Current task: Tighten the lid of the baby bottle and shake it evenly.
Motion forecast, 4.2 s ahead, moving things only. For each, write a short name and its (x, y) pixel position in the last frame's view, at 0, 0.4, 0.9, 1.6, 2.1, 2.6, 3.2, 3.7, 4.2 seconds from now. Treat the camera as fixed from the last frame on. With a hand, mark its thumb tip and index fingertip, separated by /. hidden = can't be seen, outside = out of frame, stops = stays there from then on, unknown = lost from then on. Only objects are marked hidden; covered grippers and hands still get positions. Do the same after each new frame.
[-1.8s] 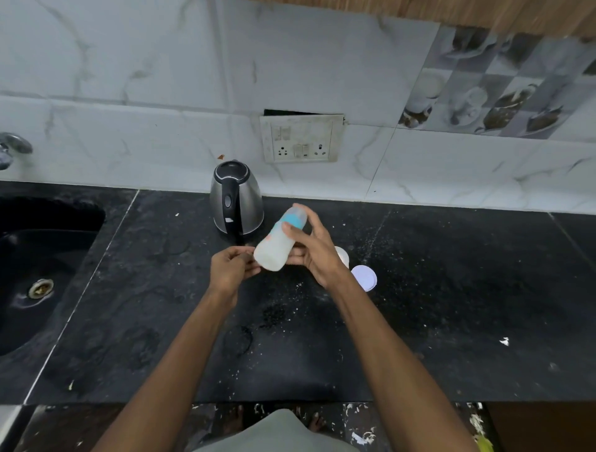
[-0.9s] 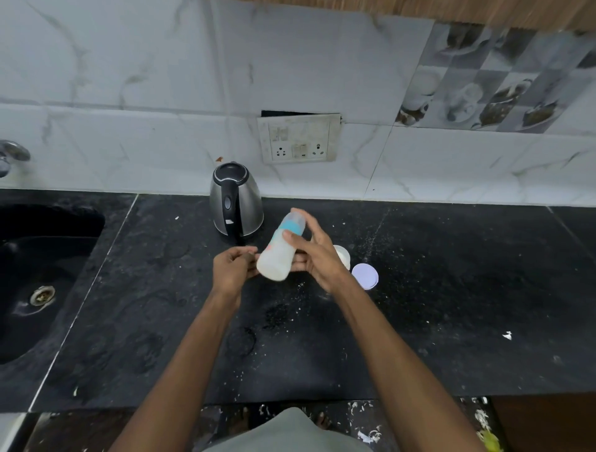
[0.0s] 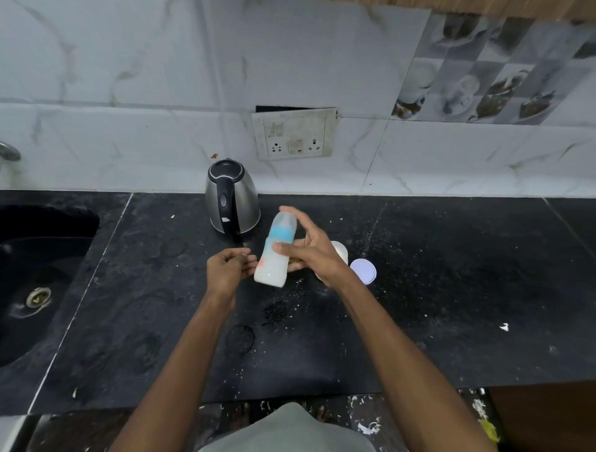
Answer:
baby bottle with blue collar: (276, 250) (274, 251) (304, 226) (290, 243) (282, 230) (295, 213) (290, 234) stops
right hand: (277, 245)/(286, 210) (275, 243)/(283, 212) (307, 221)/(290, 228) (301, 223)/(296, 226) (283, 224)/(293, 195) (300, 200)/(302, 194) (292, 231)/(298, 208) (292, 230)/(297, 206) (287, 231)/(302, 199)

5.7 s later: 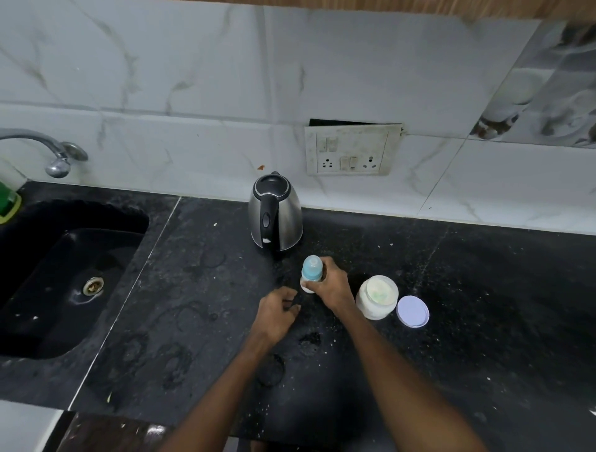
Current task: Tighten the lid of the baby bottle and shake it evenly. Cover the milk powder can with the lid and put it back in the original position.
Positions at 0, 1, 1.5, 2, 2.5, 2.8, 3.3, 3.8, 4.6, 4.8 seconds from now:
white milk powder can: (377, 297) (377, 297) (394, 296) (392, 299) (374, 302) (371, 301) (367, 302) (366, 301) (363, 304) (358, 305)
round lavender lid: (413, 311) (413, 311) (413, 311) (415, 299) (392, 285) (407, 275) (389, 275) (381, 274) (371, 286) (365, 289)
left hand: (295, 308)/(293, 293) (373, 316)/(360, 283) (393, 319)/(372, 278) (394, 317)/(373, 284) (384, 321)/(360, 285) (386, 320)/(353, 283) (373, 319)/(357, 285) stops
right hand: (302, 286)/(314, 265) (411, 276)/(410, 260) (403, 339)/(419, 295) (409, 321)/(420, 284) (394, 303)/(394, 263) (396, 287)/(418, 258) (370, 294)/(389, 267) (360, 297)/(384, 267) (370, 300)/(370, 269) (367, 308)/(362, 278)

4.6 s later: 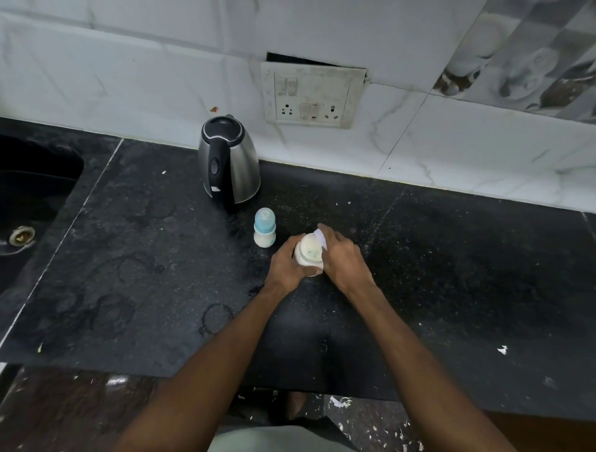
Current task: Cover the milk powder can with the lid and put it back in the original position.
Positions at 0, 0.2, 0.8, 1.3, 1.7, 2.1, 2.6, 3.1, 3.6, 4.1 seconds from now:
round lavender lid: (320, 239) (315, 241) (311, 248) stops
right hand: (320, 252)/(322, 223) (316, 260)/(314, 231) (315, 264)/(302, 230) (302, 258)/(317, 234) (310, 254)/(304, 224) (312, 246)/(325, 229) (311, 244)/(330, 229) (309, 260)/(324, 228) (310, 267)/(301, 234) (303, 261)/(308, 230)

